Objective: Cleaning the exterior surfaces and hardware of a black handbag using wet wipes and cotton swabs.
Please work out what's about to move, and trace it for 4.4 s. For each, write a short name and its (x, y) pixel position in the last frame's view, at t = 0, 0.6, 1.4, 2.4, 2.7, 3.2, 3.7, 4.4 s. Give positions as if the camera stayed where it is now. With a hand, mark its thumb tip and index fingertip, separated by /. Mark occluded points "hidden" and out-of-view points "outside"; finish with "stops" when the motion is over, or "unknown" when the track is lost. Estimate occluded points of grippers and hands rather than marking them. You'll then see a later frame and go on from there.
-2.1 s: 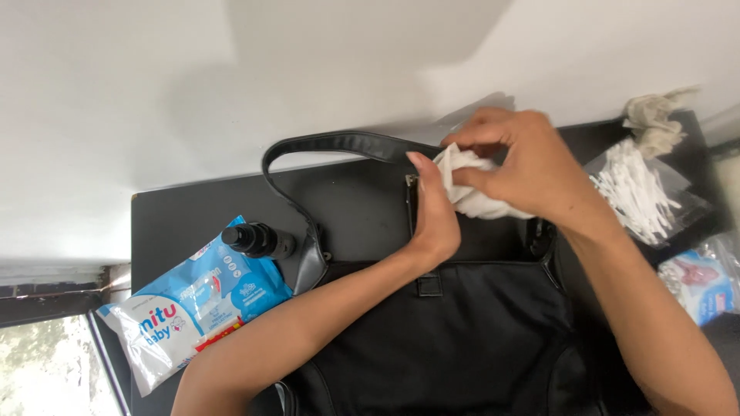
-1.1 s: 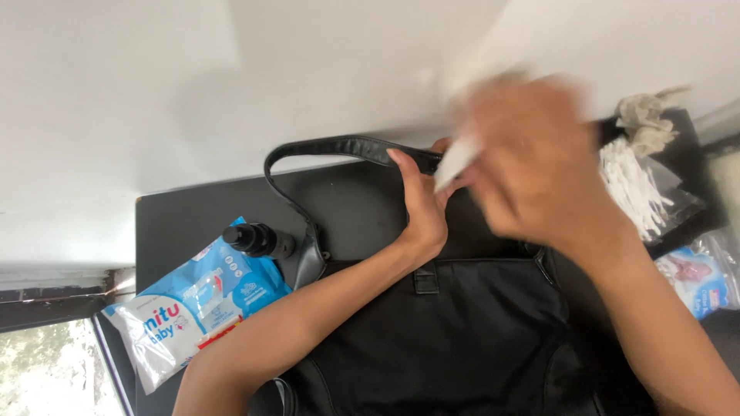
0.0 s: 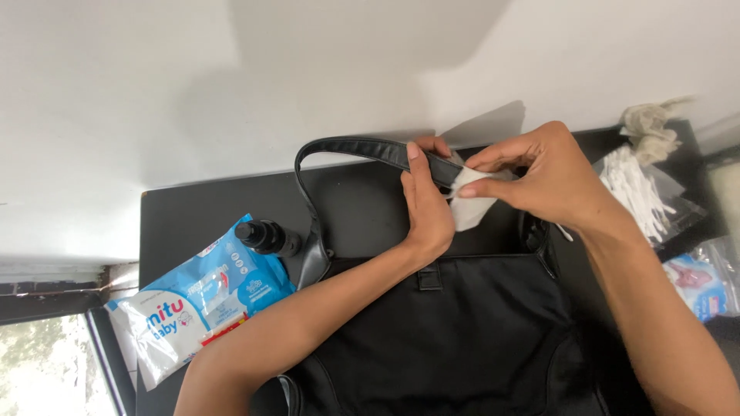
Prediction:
white wet wipe: (474, 194) (503, 138) (483, 193) (498, 171) (521, 139) (486, 161) (478, 153) (473, 168)
left hand: (408, 146)/(448, 157) (409, 143)/(452, 154) (408, 144)/(451, 151) (415, 144)/(457, 145) (413, 146)/(456, 149) (409, 142)/(453, 143) (429, 141)/(453, 169) (448, 134)/(462, 144)
right hand: (464, 193)/(465, 164) (533, 121)/(529, 102) (469, 194)/(466, 175) (514, 156)/(506, 150) (548, 124)/(536, 117) (475, 171)/(484, 164) (454, 167)/(464, 154) (453, 162)/(446, 160)

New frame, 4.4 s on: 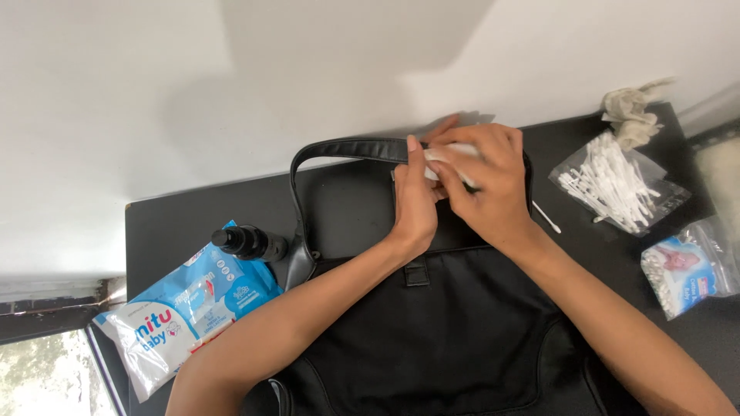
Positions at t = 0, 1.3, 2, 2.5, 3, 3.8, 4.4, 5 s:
white wet wipe: (449, 159) (461, 170) (501, 141) (491, 183) (495, 188) (501, 183) (575, 169) (555, 150)
left hand: (420, 126)/(439, 136) (411, 127)/(446, 145) (408, 134)/(459, 121) (415, 141)/(442, 154) (415, 140)/(462, 155) (415, 136)/(472, 145) (412, 137)/(470, 147) (412, 134)/(467, 141)
right hand: (429, 154)/(422, 152) (433, 169)/(434, 159) (496, 146)/(498, 108) (472, 180)/(483, 158) (483, 174)/(476, 168) (500, 168)/(476, 157) (596, 158)/(588, 127) (553, 142)/(559, 121)

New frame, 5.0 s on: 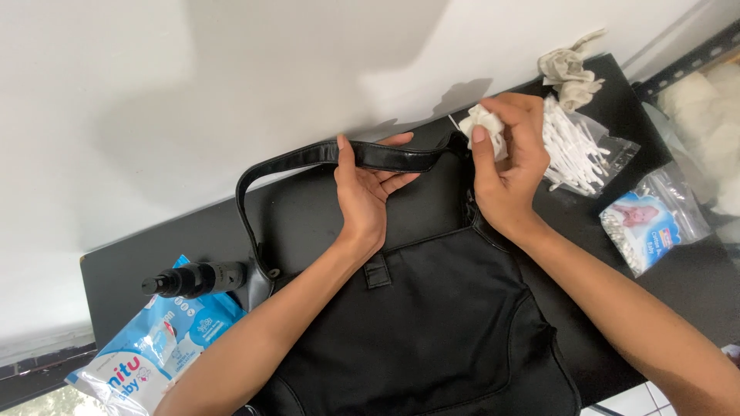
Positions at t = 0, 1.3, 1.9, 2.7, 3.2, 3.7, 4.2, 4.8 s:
white wet wipe: (483, 129) (450, 144) (456, 150) (466, 142) (466, 154) (463, 214) hidden hidden
left hand: (341, 137)/(402, 134) (379, 137)/(429, 126) (367, 146)/(414, 150) (368, 144)/(421, 141) (366, 139)/(425, 138) (363, 133)/(423, 131) (363, 132)/(421, 133) (359, 132)/(417, 129)
right hand: (480, 122)/(481, 99) (437, 144)/(448, 129) (450, 149)/(459, 123) (466, 138)/(452, 133) (513, 181)/(463, 182) (469, 203)/(445, 227) (461, 202)/(480, 235) (447, 184)/(435, 189)

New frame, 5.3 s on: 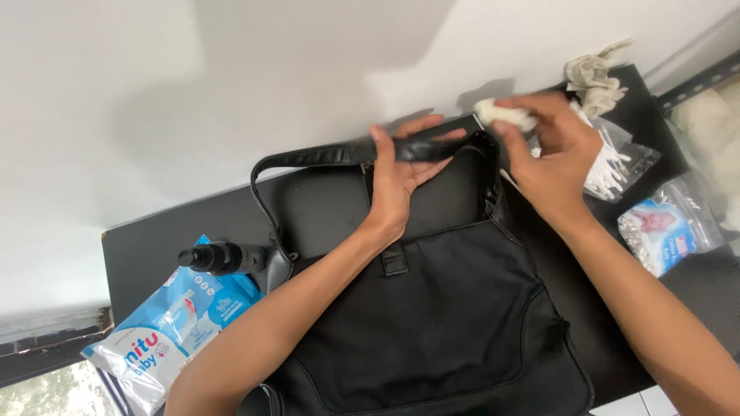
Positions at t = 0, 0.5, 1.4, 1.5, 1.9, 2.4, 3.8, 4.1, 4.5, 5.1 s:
black handbag: (410, 315) (411, 315) (417, 320) (416, 328) (415, 324) (421, 321) (436, 357) (431, 355) stops
white wet wipe: (502, 114) (435, 160) (445, 173) (453, 175) (496, 183) (480, 148) (397, 163) (367, 207) (371, 178) (339, 235)
left hand: (372, 122)/(441, 115) (391, 130)/(471, 117) (455, 126)/(482, 133) (462, 132)/(468, 148) (494, 267)/(492, 258) (402, 252)/(390, 235) (381, 221)/(391, 154) (362, 235)/(390, 166) (354, 222)/(388, 157) (352, 174)/(388, 160)
right hand: (493, 118)/(505, 100) (438, 168)/(434, 166) (442, 174)/(436, 165) (449, 172)/(441, 165) (496, 184)/(488, 191) (481, 148)/(467, 156) (399, 159)/(395, 149) (376, 202)/(380, 210) (383, 189)/(376, 191) (354, 238)/(352, 245)

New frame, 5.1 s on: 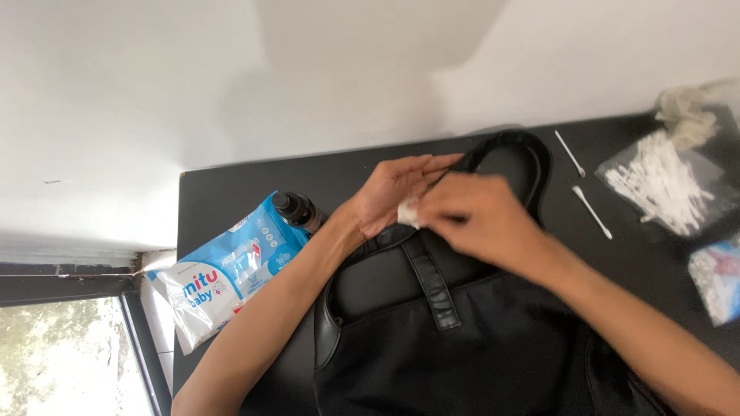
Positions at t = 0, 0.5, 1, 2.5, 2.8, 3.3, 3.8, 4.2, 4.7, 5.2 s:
black handbag: (472, 350) (469, 353) (469, 353) (466, 357) (464, 357) (465, 360) (467, 359) (472, 355) (475, 355) (497, 355)
white wet wipe: (409, 213) (470, 148) (413, 205) (417, 203) (397, 225) (411, 204) (458, 173) (497, 147) (491, 136) (516, 129)
left hand: (428, 159)/(461, 154) (427, 155)/(464, 154) (429, 158)/(465, 160) (428, 155)/(463, 154) (428, 157)/(462, 156) (426, 157)/(460, 154) (433, 159)/(468, 156) (434, 158)/(469, 161) (449, 193)/(468, 157) (449, 199)/(464, 186)
right hand: (423, 219)/(421, 224) (484, 165)/(485, 165) (417, 212)/(419, 214) (431, 204)/(434, 208) (415, 218)/(414, 228) (428, 213)/(437, 212) (436, 206)/(435, 195) (507, 155)/(514, 153) (498, 147)/(495, 133) (530, 135)/(532, 124)

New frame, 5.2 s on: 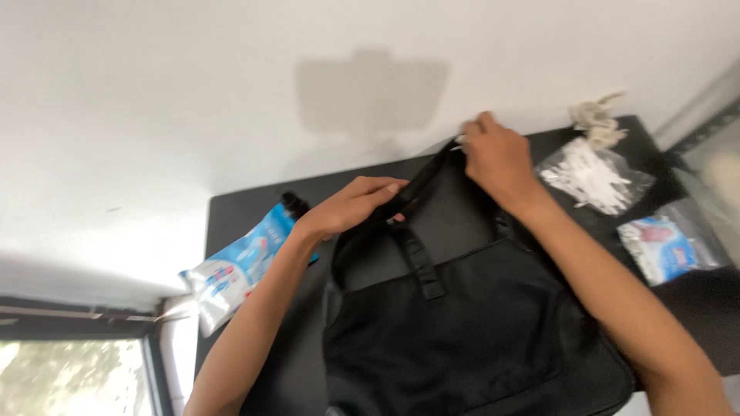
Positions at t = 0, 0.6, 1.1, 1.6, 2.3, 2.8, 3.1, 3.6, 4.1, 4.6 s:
black handbag: (462, 321) (477, 328) (453, 324) (444, 324) (438, 329) (434, 335) (439, 334) (446, 330) (458, 342) (533, 355)
white wet wipe: (460, 142) (433, 155) (353, 225) (331, 295) (327, 284) (324, 284) (379, 192) (392, 191) (433, 161) (576, 133)
left hand: (400, 185)/(418, 181) (379, 210)/(398, 190) (332, 180)/(393, 183) (368, 193)/(394, 181) (367, 190)/(391, 177) (367, 191)/(388, 175) (362, 187)/(402, 190) (362, 180)/(405, 190) (396, 214)/(410, 215) (395, 120)/(416, 99)
right hand: (471, 146)/(471, 138) (430, 154)/(440, 145) (356, 227)/(357, 232) (338, 298)/(346, 298) (332, 281)/(340, 286) (329, 277)/(324, 286) (389, 193)/(393, 193) (395, 210)/(391, 214) (427, 174)/(434, 179) (604, 138)/(572, 125)

